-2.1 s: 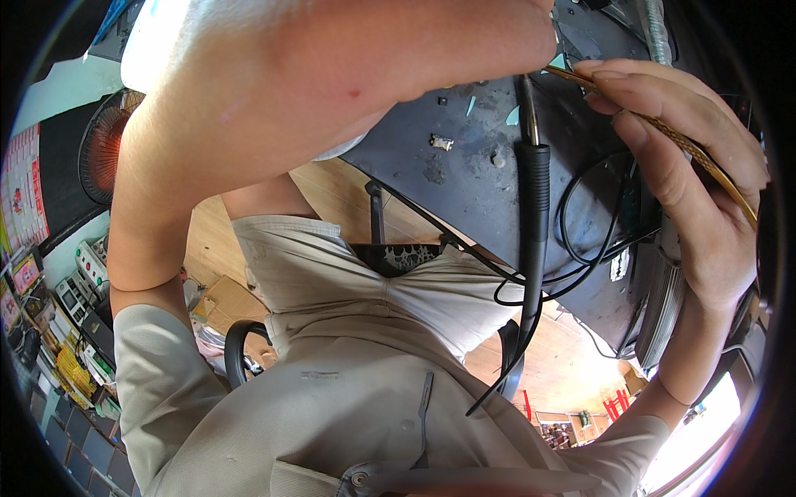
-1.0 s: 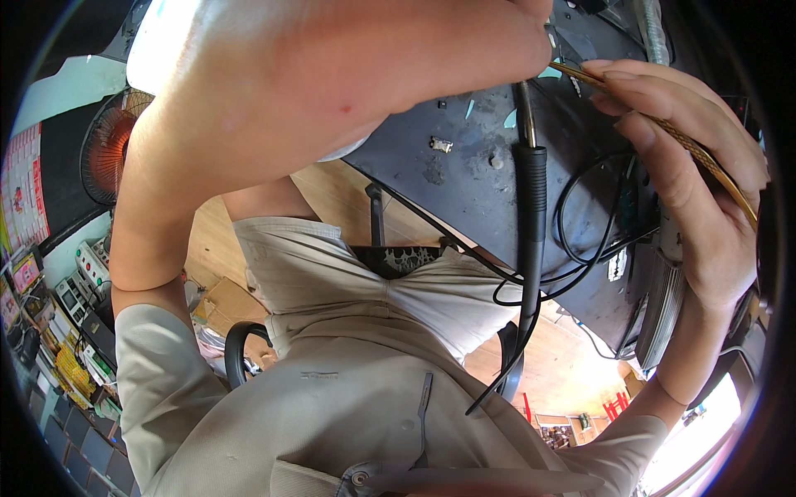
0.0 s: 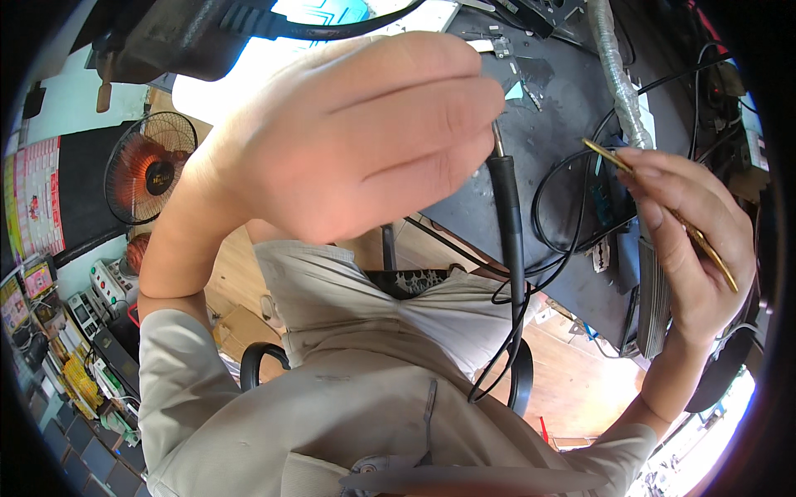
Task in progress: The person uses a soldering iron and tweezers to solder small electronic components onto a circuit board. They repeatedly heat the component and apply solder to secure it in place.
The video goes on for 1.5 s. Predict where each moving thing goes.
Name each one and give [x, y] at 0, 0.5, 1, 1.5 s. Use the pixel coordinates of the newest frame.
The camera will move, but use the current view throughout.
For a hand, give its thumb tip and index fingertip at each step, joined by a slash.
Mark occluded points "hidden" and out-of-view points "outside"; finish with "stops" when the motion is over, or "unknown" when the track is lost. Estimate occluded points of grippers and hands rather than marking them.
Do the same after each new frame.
gold tweezers: [672, 211] [664, 220] [651, 173] [623, 128]
left hand: [417, 137]/[466, 109] [435, 115]/[473, 118] [427, 141]/[472, 105] [404, 126]/[439, 91]
right hand: [654, 211]/[643, 177] [647, 224]/[640, 193] [634, 182]/[611, 147] [606, 138]/[579, 106]

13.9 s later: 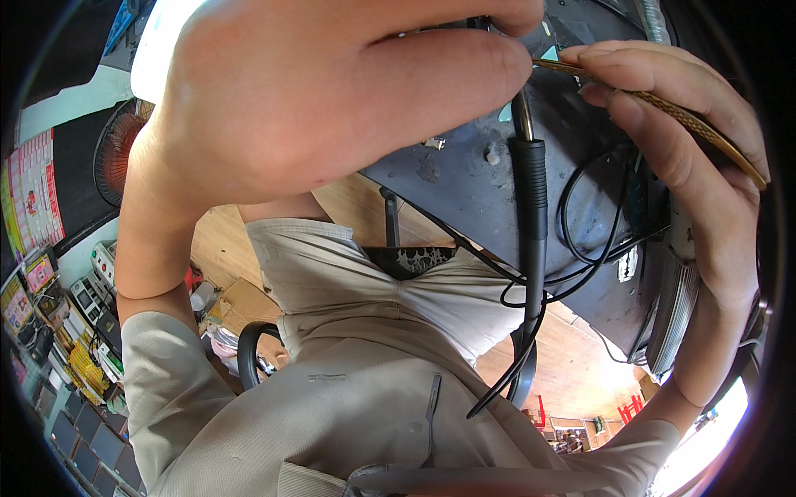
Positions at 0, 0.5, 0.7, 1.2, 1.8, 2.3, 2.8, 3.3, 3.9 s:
gold tweezers: [665, 106] [664, 101] [663, 98] [684, 104] [707, 231] stops
small circuit board: hidden hidden hidden [473, 30] [426, 105] [325, 471] outside outside outside
black soldering iron: [531, 196] [531, 196] [531, 196] [531, 196] [531, 196] [540, 197] [550, 186] [565, 184] [615, 224]
right hand: [634, 105]/[602, 67] [632, 105]/[600, 67] [637, 104]/[605, 65] [680, 119]/[646, 69] [638, 380]/[645, 363] [538, 253]/[580, 273] [538, 229]/[562, 252] [549, 231]/[572, 250] [575, 283]/[598, 300]

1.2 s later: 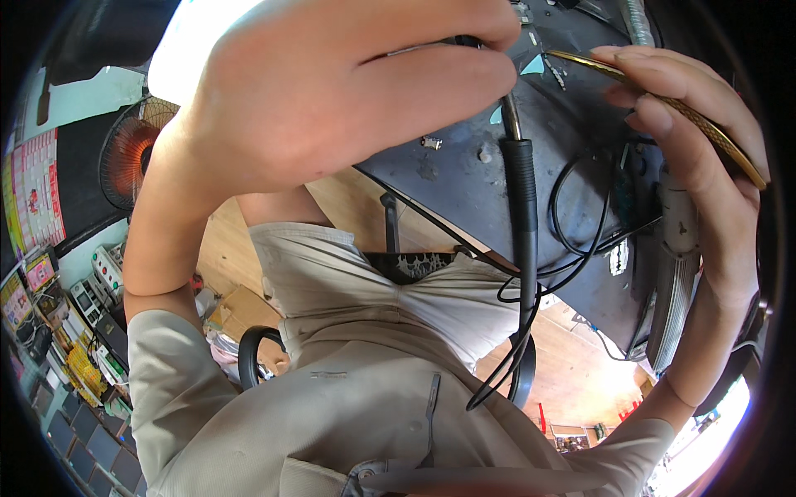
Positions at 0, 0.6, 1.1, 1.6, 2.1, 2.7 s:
gold tweezers: [674, 104] [701, 228] stops
small circuit board: [464, 41] [422, 108] [326, 442] outside outside outside
black soldering iron: [522, 195] [522, 195] [527, 210] [536, 198] [550, 197] [595, 239]
left hand: [469, 74]/[503, 45] [392, 168]/[436, 129] [302, 410]/[317, 466] [258, 477]/outside [241, 488]/outside [242, 482]/outside
right hand: [659, 112]/[627, 69] [634, 368]/[638, 349] [531, 248]/[572, 267] [530, 225]/[555, 248] [541, 227]/[564, 245] [566, 273]/[589, 289]

